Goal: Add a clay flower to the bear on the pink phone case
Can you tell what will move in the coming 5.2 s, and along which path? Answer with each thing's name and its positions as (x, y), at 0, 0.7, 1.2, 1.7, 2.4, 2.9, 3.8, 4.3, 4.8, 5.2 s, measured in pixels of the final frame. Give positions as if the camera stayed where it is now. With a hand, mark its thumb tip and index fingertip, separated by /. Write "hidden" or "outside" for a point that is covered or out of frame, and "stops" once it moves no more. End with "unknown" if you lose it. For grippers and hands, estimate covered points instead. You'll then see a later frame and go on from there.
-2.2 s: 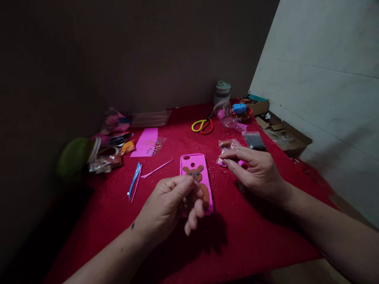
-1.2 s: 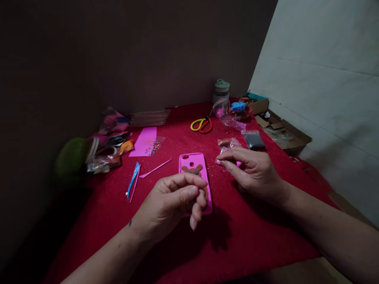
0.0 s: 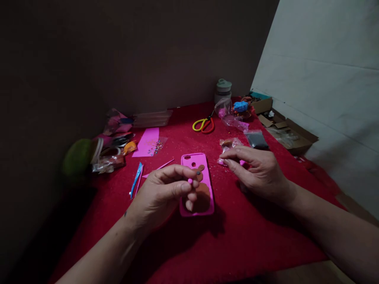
small pink clay piece: (190, 181) (189, 180) (177, 175) (182, 185) (185, 189) (181, 185) (179, 187) (184, 196) (190, 207) (194, 217)
left hand: (196, 186)/(194, 177) (193, 181)/(195, 176) (180, 178)/(181, 176) (186, 187)/(186, 182) (187, 190)/(183, 191) (183, 187)/(186, 183) (184, 190)/(185, 184) (180, 181)/(183, 186) (183, 190)/(186, 192) (197, 222)/(201, 218)
right hand: (227, 159)/(222, 162) (228, 156)/(223, 157) (233, 147)/(226, 146) (232, 150)/(226, 149) (230, 150)/(225, 150) (230, 152)/(224, 151) (229, 152)/(224, 152) (230, 151)/(224, 152) (229, 151)/(224, 151) (215, 153)/(211, 156)

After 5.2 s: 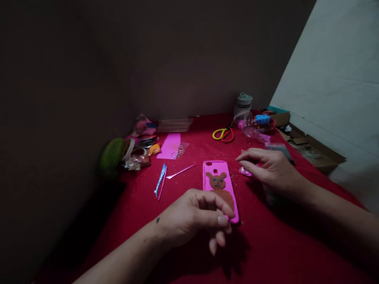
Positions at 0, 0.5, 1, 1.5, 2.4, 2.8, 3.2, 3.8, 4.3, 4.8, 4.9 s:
small pink clay piece: (227, 218) hidden hidden hidden (209, 187) (211, 187) (212, 188) (215, 191) (213, 189) stops
pink plastic sculpting knife: (181, 171) (181, 171) (181, 171) (180, 164) (275, 165) (262, 190) (260, 192) (259, 193) (259, 193) (256, 203) (256, 203)
left hand: (232, 223)/(232, 220) (214, 202)/(217, 210) (223, 211)/(223, 215) (213, 202)/(217, 201) (212, 186)/(215, 187) (215, 188)/(216, 185) (216, 191)/(217, 187) (217, 190)/(219, 195) (213, 187)/(216, 200) (214, 184)/(212, 192) (215, 185)/(213, 193)
right hand: (242, 161)/(236, 163) (175, 176)/(173, 170) (179, 178)/(176, 171) (175, 164)/(173, 160) (256, 168)/(245, 168) (244, 185)/(232, 190) (244, 189)/(233, 189) (242, 191)/(235, 192) (243, 192)/(236, 193) (236, 199)/(230, 198) (235, 199)/(229, 199)

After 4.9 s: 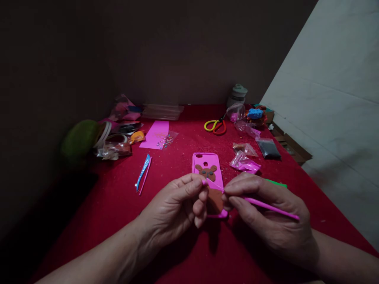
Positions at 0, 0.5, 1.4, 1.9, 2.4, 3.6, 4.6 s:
right hand: (232, 197)/(227, 198) (234, 199)/(228, 203) (237, 200)/(226, 202) (237, 199)/(227, 199) (237, 198)/(226, 199) (237, 200)/(226, 200) (239, 201)/(230, 203)

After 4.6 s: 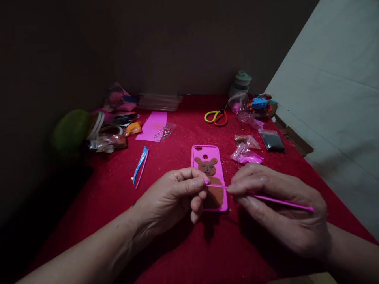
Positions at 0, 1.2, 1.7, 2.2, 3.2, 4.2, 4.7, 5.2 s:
pink plastic sculpting knife: (259, 197) (261, 199) (262, 195) (260, 191) (239, 169) (229, 182) hidden hidden
left hand: (210, 179)/(207, 185) (211, 178)/(207, 186) (210, 178)/(205, 185) (208, 177)/(204, 184) (203, 177)/(204, 187) (208, 179)/(210, 193) (198, 166)/(200, 171) (197, 165)/(199, 172)
right hand: (242, 196)/(232, 199) (244, 198)/(232, 201) (246, 193)/(235, 196) (242, 190)/(233, 188) (236, 162)/(229, 165) (213, 183)/(207, 183) stops

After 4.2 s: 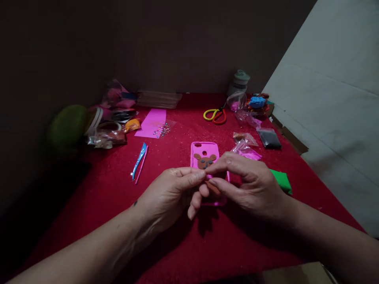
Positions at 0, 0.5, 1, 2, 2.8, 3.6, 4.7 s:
left hand: (208, 173)/(209, 186) (197, 160)/(199, 165) (196, 159)/(198, 166) (193, 158)/(196, 160) (193, 158)/(196, 161) (202, 181)/(210, 181) (200, 182)/(207, 180)

